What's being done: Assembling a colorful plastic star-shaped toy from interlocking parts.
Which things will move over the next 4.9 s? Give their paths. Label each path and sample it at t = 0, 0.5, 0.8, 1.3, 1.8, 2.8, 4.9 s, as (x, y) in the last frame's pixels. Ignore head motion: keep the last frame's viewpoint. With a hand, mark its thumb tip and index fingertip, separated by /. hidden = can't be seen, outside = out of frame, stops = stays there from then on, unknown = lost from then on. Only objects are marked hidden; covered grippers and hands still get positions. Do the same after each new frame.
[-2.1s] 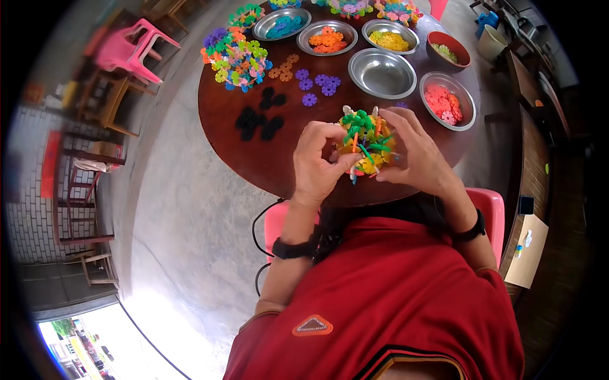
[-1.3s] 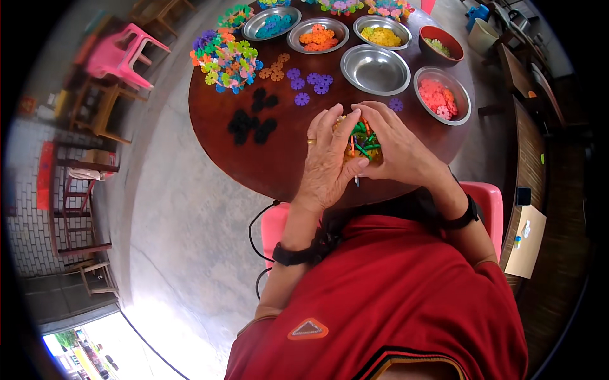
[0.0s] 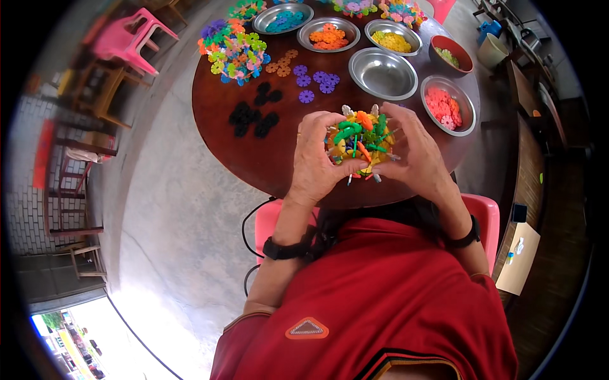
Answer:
multicolored interlocking-disc toy with yellow and green top: (361, 142) (362, 147) (364, 148) (362, 145) (367, 154) (357, 140) (364, 132)
left hand: (364, 163)/(341, 121) (363, 169)/(342, 130) (357, 174)/(352, 133) (310, 128)/(308, 118) (337, 143)/(336, 136) (324, 136)/(321, 135) (268, 101)/(268, 89)
right hand: (375, 166)/(385, 108) (397, 124)/(388, 109) (385, 119)/(382, 111) (396, 143)/(393, 107) (389, 187)/(380, 128) (383, 163)/(379, 96) (451, 178)/(450, 144)

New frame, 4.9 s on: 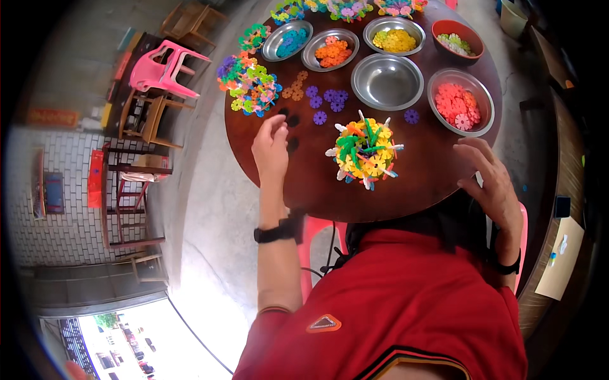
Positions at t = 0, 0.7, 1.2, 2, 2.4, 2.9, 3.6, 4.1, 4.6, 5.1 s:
multicolored interlocking-disc toy with yellow and green top: (364, 151) (364, 151) (362, 149) (378, 158) stops
brown flower-shaped plastic disc: (297, 95) (295, 99) (306, 109) (372, 147) stops
left hand: (283, 129)/(282, 117) (306, 111)/(297, 105) (307, 108)/(299, 111) (370, 141)/(372, 131) (378, 152)/(371, 135) (381, 162)/(367, 137) (376, 151)/(365, 135) (376, 158)/(363, 134) (377, 163)/(365, 135) (376, 161)/(365, 139)
right hand: (465, 184)/(459, 148) (465, 174)/(460, 147) (385, 168)/(388, 155) (401, 158)/(407, 153) (400, 159)/(406, 155) (398, 159)/(406, 154) (400, 151)/(405, 145) stops

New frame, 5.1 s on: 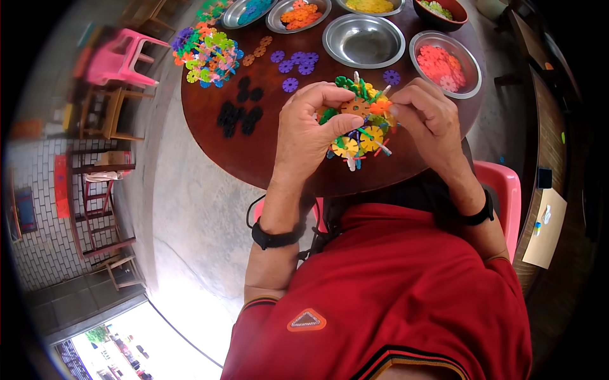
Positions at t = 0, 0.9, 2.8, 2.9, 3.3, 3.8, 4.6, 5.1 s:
left hand: (362, 121)/(348, 97) (365, 117)/(352, 103) (367, 121)/(353, 97) (367, 123)/(353, 96) (364, 105)/(361, 98) (353, 106)/(361, 98) (359, 98)/(359, 96) (358, 105)/(357, 100)
right hand: (392, 108)/(396, 104) (396, 100)/(396, 96) (389, 108)/(394, 105) (388, 109)/(393, 106) (382, 114)/(388, 108) (384, 113)/(393, 110) (376, 121)/(383, 115) (389, 112)/(398, 108)

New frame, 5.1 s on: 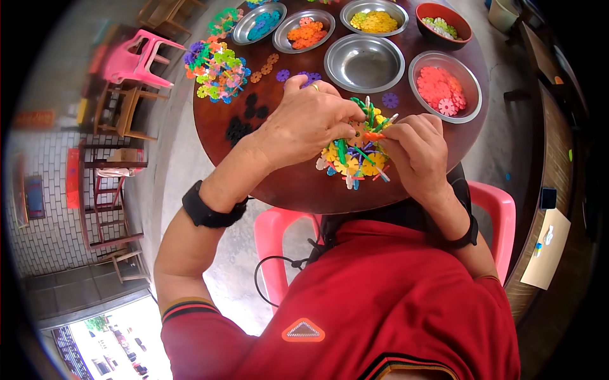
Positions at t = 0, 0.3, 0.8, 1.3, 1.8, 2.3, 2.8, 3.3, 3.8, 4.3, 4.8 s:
multicolored interlocking-disc toy with yellow and green top: (358, 144) (360, 127) (356, 133) (360, 138) (363, 142) (351, 143) (354, 139) (355, 139) (357, 138) (352, 139) (356, 142)
left hand: (350, 131)/(351, 125) (348, 134)/(344, 124) (352, 133)/(344, 130) (356, 128)/(349, 140) (355, 134)/(348, 137) (340, 125)/(344, 129) (348, 120)/(348, 125) (344, 118)/(346, 123) (345, 115)/(347, 122) (342, 115)/(346, 122) (351, 122)/(356, 123)
right hand: (380, 139)/(388, 135) (377, 143)/(384, 135) (381, 138)/(387, 129) (377, 137)/(386, 128) (377, 130)/(382, 119) (371, 150)/(369, 137) (379, 130)/(384, 125) (383, 125)/(388, 121) (385, 121)/(388, 118) (377, 129)/(382, 124) (373, 136)/(377, 132)

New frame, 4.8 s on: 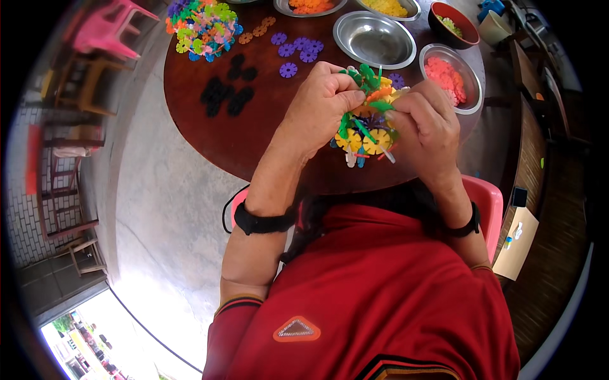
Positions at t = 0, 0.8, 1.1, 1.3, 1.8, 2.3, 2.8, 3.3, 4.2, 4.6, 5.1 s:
multicolored interlocking-disc toy with yellow and green top: (368, 116) (366, 107) stops
brown flower-shaped plastic disc: (363, 106) (368, 101) (367, 96) stops
left hand: (364, 94)/(367, 96) (358, 91)/(355, 78) (351, 88)/(344, 83) (343, 86)/(343, 77) (354, 87)/(355, 85) (358, 91)/(352, 91) (358, 90)/(355, 91) (356, 85)/(355, 91) (359, 86)/(349, 85) (366, 85)/(362, 91) (359, 85)/(351, 89)
right hand: (389, 112)/(397, 107) (395, 100)/(397, 92) (397, 96)/(405, 83) (389, 125)/(400, 110) (378, 127)/(386, 117) (397, 117)/(406, 111) (401, 110)/(409, 106) (401, 104)/(408, 102) (393, 108)/(402, 104) (390, 106)/(400, 105) (389, 92)/(399, 86)

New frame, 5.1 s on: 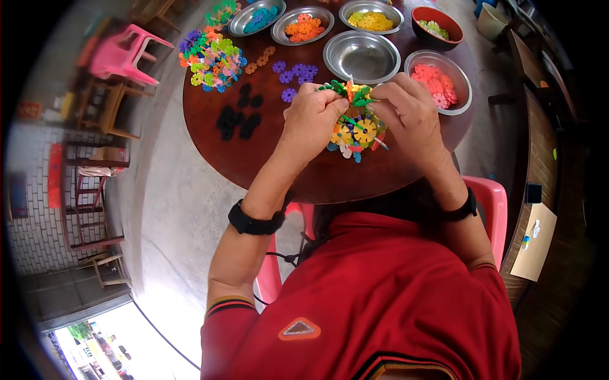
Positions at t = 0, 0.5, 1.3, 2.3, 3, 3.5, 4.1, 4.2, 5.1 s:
multicolored interlocking-disc toy with yellow and green top: (354, 120) (348, 120) (354, 115) (381, 105) (387, 104) (389, 104) (371, 112) (370, 113) (374, 110)
brown flower-shaped plastic disc: (353, 111) (352, 109) (349, 106) (380, 96) (385, 97) (386, 97) (369, 104) (368, 106) (375, 100)
left hand: (347, 103)/(343, 106) (345, 100)/(338, 108) (344, 91)/(345, 105) (368, 87)/(362, 88) (368, 88)/(363, 86) unknown
right hand: (372, 105)/(379, 98) (355, 129)/(363, 119) (369, 110)/(376, 105) (402, 103)/(409, 101) (409, 103)/(414, 100) (408, 103)/(413, 101) (397, 114)/(402, 111) (397, 114)/(402, 112) (403, 110)/(408, 109)

